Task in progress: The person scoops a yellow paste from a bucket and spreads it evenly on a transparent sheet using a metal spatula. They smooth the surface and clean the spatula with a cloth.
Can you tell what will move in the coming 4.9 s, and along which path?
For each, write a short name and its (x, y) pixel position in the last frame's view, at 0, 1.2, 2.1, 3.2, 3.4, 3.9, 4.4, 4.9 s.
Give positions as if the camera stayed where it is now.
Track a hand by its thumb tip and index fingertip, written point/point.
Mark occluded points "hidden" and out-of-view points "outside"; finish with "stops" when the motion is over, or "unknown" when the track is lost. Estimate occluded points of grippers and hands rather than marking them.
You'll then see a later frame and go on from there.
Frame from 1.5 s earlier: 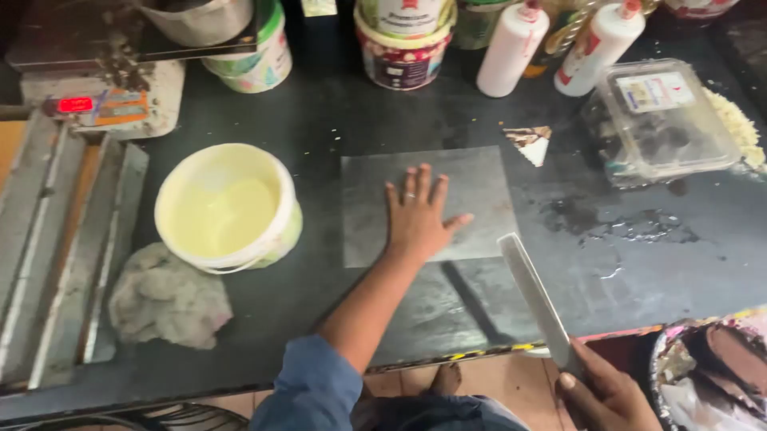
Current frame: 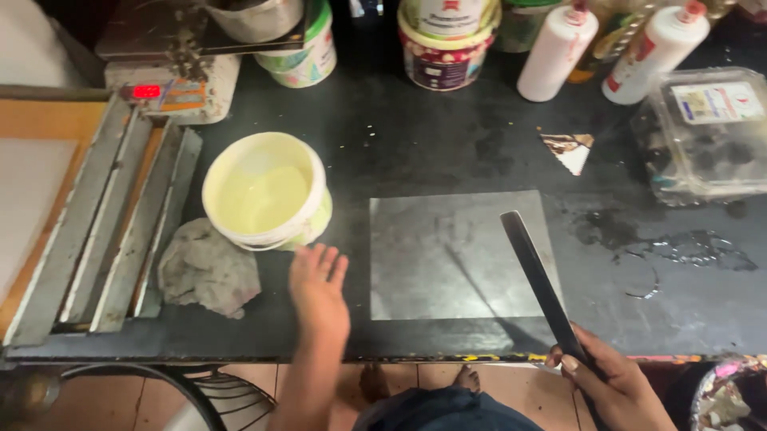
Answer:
white bucket of yellow paste: (267, 193) (381, 224) (383, 204) (376, 214) (384, 216) (389, 211) (377, 207) (374, 210)
long metal spatula: (549, 305) (481, 279) (515, 275) (522, 272) (511, 274) (490, 285) (517, 280) (526, 270)
left hand: (300, 253)/(304, 247) (353, 258)/(340, 237) (374, 241)/(358, 220) (372, 251)/(354, 231) (379, 249)/(362, 229) (380, 248)/(364, 230) (370, 241)/(352, 227) (366, 246)/(350, 227)
right hand: (566, 366)/(557, 327) (510, 315)/(504, 271) (556, 324)/(561, 292) (532, 282)/(509, 249) (511, 291)/(493, 253) (499, 310)/(493, 268) (555, 318)/(548, 291) (554, 311)/(558, 283)

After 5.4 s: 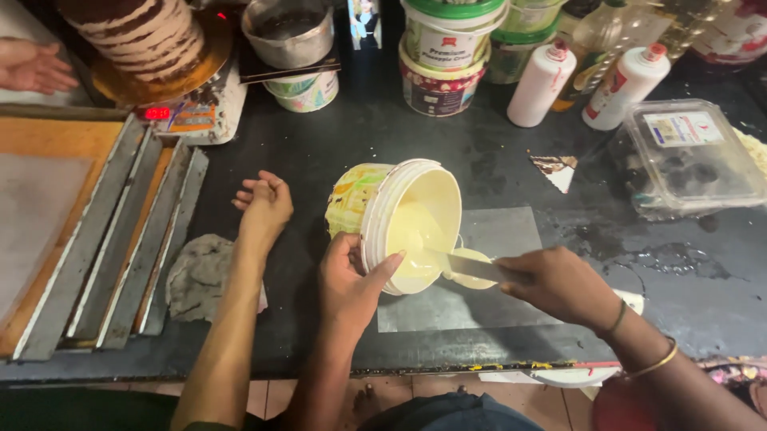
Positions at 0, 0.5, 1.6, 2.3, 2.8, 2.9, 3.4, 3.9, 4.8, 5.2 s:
white bucket of yellow paste: (398, 224) (383, 210) (381, 208) (389, 205) (366, 200) (367, 200) (361, 202) (315, 201) (268, 190) (271, 193)
long metal spatula: (503, 274) (524, 288) (526, 269) (510, 283) (525, 292) (527, 293) (525, 293) (497, 302) (484, 310) (480, 306)
left hand: (399, 256)/(379, 243) (376, 240)/(359, 228) (372, 240)/(355, 226) (374, 235)/(359, 223) (340, 220)/(338, 217) (340, 222)/(336, 219) (330, 227)/(326, 222) (277, 228)/(282, 219) (267, 239)/(272, 226) (375, 319)/(371, 303)
right hand: (503, 289)/(495, 262) (551, 317)/(550, 287) (550, 301)/(558, 276) (540, 305)/(534, 282) (557, 318)/(550, 299) (562, 314)/(549, 298) (554, 315)/(548, 301) (509, 356)/(507, 316) (492, 376)/(498, 341) (490, 355)/(490, 323)

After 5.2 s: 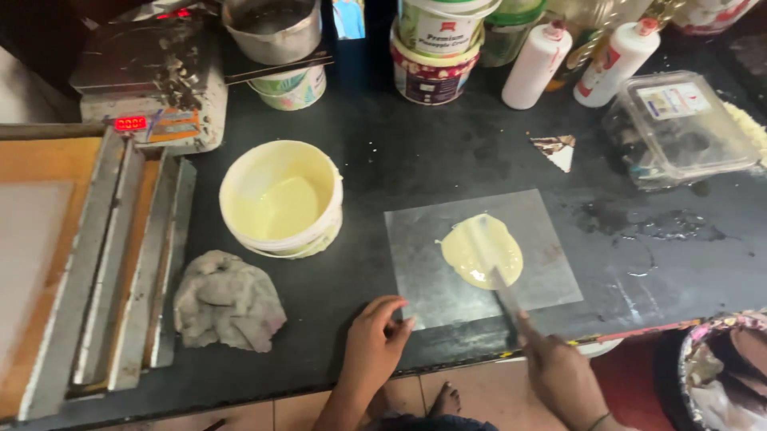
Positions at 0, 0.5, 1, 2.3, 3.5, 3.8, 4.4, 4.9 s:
long metal spatula: (508, 296) (522, 286) (509, 298) (493, 303) (517, 292) (497, 312) (497, 305) (526, 296)
left hand: (411, 321)/(403, 304) (438, 344)/(425, 321) (428, 349)/(421, 323) (424, 348)/(416, 320) (421, 348)/(415, 319) stops
right hand: (525, 343)/(520, 312) (548, 340)/(544, 307) (531, 351)/(530, 320) (498, 349)/(502, 323) (555, 348)/(545, 310) (534, 367)/(522, 331) (509, 355)/(514, 332) (542, 350)/(545, 317)

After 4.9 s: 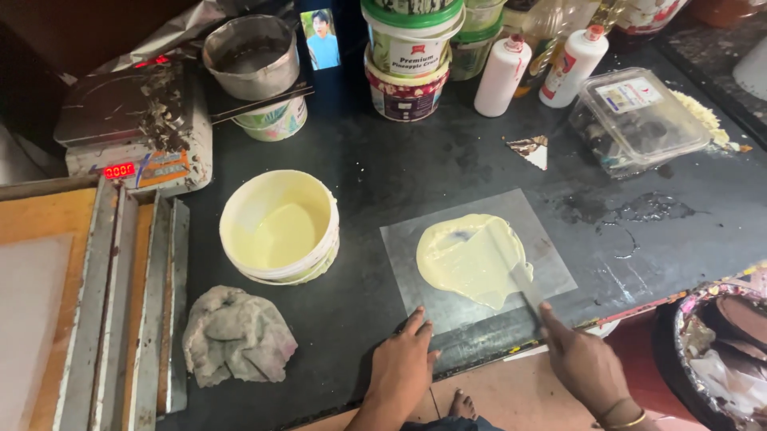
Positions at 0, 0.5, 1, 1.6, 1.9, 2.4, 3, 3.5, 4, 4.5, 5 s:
long metal spatula: (526, 289) (469, 297) (513, 307) (482, 310) (498, 293) (443, 301) (497, 294) (488, 303) (532, 288) (521, 288) (491, 301)
right hand: (549, 337)/(547, 306) (494, 348)/(491, 315) (531, 362)/(530, 328) (512, 360)/(508, 325) (521, 333)/(516, 313) (486, 356)/(475, 322) (534, 344)/(520, 315) (522, 347)/(512, 325) (555, 337)/(553, 308) (552, 343)/(541, 305) (516, 342)/(503, 321)

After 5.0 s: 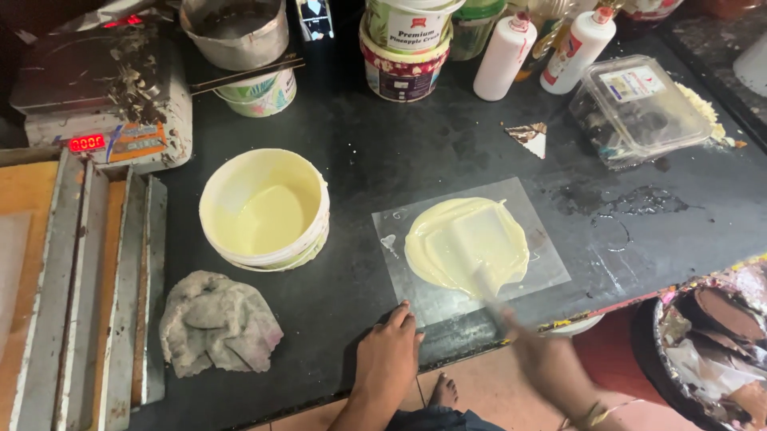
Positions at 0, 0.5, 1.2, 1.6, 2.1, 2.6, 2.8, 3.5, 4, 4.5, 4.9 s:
long metal spatula: (487, 291) (518, 270) (490, 305) (513, 269) (525, 272) (488, 280) (483, 283) (427, 291) (507, 266) (508, 286) (488, 297)
left hand: (419, 336)/(410, 321) (420, 333)/(411, 320) (421, 332)/(410, 318) (423, 333)/(414, 319) (422, 330)/(414, 320) (422, 332)/(413, 319) (420, 334)/(413, 319) (399, 321)/(395, 310) (407, 321)/(400, 297) stops
right hand: (512, 333)/(499, 311) (546, 320)/(538, 290) (548, 353)/(520, 315) (546, 306)/(534, 285) (555, 321)/(548, 291) (508, 322)/(501, 304) (515, 336)/(504, 300) (452, 345)/(445, 307) (513, 317)/(519, 292) (523, 336)/(520, 309) (523, 351)/(513, 313)

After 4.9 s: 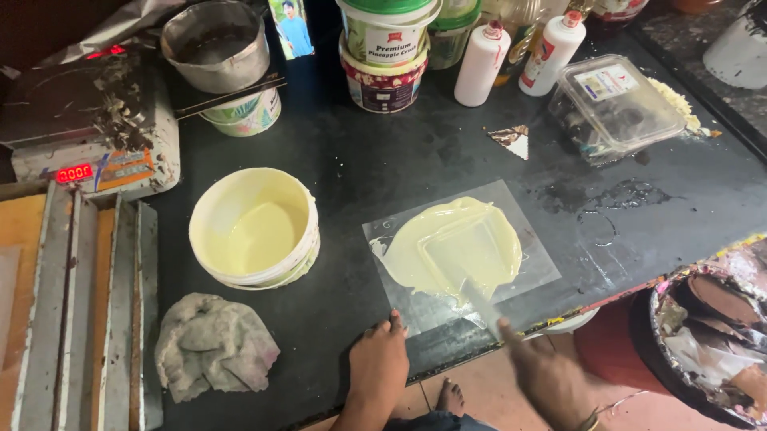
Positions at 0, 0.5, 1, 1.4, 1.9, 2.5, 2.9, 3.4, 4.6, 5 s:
long metal spatula: (479, 303) (504, 245) (470, 290) (453, 300) (497, 263) (479, 296) (493, 284) (476, 294) (475, 291) (490, 278)
right hand: (517, 353)/(505, 317) (537, 278)/(528, 256) (511, 319)/(493, 294) (484, 341)/(474, 312) (506, 308)/(505, 286) (512, 342)/(502, 310) (515, 330)/(510, 303) (510, 347)/(502, 307) (512, 341)/(498, 305) (522, 330)/(511, 298)

